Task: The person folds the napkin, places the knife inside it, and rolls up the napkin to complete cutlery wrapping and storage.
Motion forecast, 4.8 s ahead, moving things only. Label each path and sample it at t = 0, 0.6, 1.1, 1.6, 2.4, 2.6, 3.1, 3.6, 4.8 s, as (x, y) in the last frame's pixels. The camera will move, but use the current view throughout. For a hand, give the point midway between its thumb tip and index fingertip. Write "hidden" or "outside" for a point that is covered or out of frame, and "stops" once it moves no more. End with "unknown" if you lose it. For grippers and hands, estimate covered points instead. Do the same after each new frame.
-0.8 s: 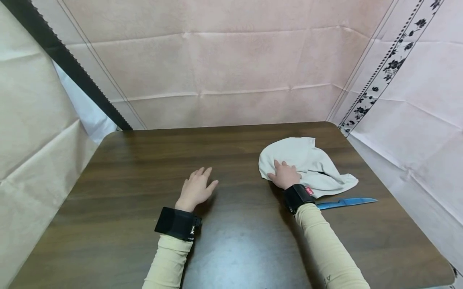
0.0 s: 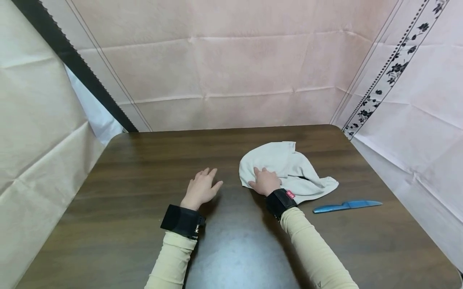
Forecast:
white cloth napkin: (285, 169) (265, 173) (255, 176) (256, 181) (247, 187) (245, 188) (244, 184) (236, 182) (238, 183)
left hand: (218, 175) (217, 178) (220, 172) (245, 176) (239, 172) (232, 166) (211, 160) (187, 155) (163, 169)
right hand: (249, 175) (233, 187) (223, 196) (224, 204) (254, 182) (259, 183) (268, 183) (287, 176) (308, 154)

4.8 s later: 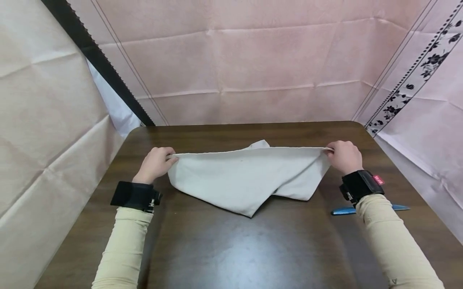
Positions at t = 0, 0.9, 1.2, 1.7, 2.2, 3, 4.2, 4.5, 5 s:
white cloth napkin: (249, 177) (247, 177) (253, 177) (249, 176) (248, 173) (242, 170) (241, 167) stops
left hand: (175, 159) (191, 173) (225, 157) (238, 164) (226, 160) (204, 159) (190, 166) (191, 158) (196, 163)
right hand: (325, 152) (312, 195) (284, 169) (267, 170) (271, 177) (275, 174) (297, 168) (295, 166) (285, 163)

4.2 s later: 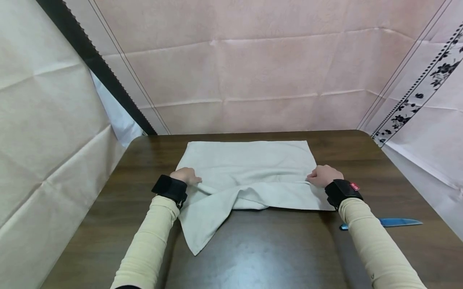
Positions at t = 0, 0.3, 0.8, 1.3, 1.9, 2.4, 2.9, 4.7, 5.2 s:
white cloth napkin: (248, 179) (250, 177) (247, 175) (248, 173) (248, 172) (249, 172) (249, 172) (252, 198) (251, 199)
left hand: (196, 179) (197, 171) (202, 176) (207, 175) (215, 181) (230, 198) (225, 190) (199, 237) (192, 208)
right hand: (306, 179) (304, 177) (294, 175) (292, 174) (299, 188) (302, 197) (301, 199) (304, 225) (292, 202)

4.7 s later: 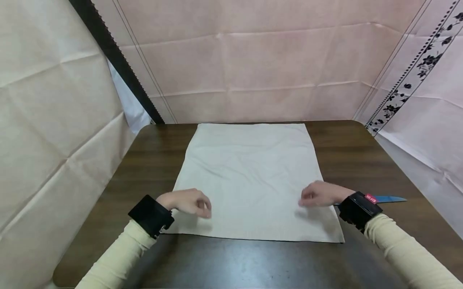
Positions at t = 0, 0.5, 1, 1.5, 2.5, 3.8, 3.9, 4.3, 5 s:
left hand: (206, 210) (199, 188) (198, 195) (202, 192) (196, 158) (192, 162) stops
right hand: (299, 200) (289, 183) (292, 187) (288, 186) (223, 189) (177, 214) (178, 210) (181, 199) (184, 203)

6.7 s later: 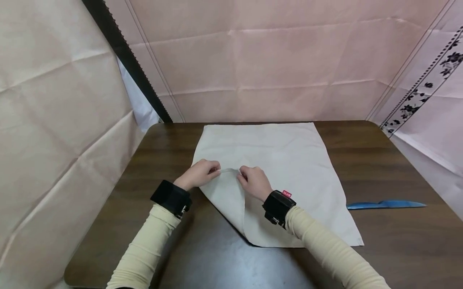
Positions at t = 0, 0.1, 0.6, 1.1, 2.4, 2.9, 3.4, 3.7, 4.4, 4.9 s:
white cloth napkin: (266, 174) (270, 174) (260, 184) (265, 180) (277, 173) (278, 172) (279, 170) (280, 170) (283, 168) (283, 166)
left hand: (218, 174) (221, 172) (234, 165) (244, 159) (261, 142) (263, 139) (260, 147) (259, 147) (254, 148) (249, 149)
right hand: (239, 178) (243, 176) (256, 170) (265, 164) (280, 145) (285, 137) (289, 134) (296, 128) (305, 126) (307, 126)

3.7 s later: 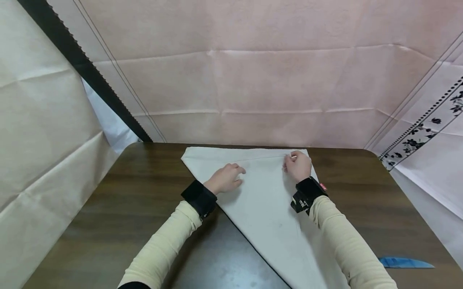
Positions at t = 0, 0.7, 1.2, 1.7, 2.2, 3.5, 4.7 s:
white cloth napkin: (266, 204) (270, 200) (271, 197) (272, 196) (273, 197) (275, 199) (278, 195)
left hand: (242, 177) (237, 178) (232, 178) (231, 179) (231, 179) (224, 185) (224, 182)
right hand: (286, 157) (296, 153) (299, 153) (300, 154) (302, 152) (302, 173) (311, 166)

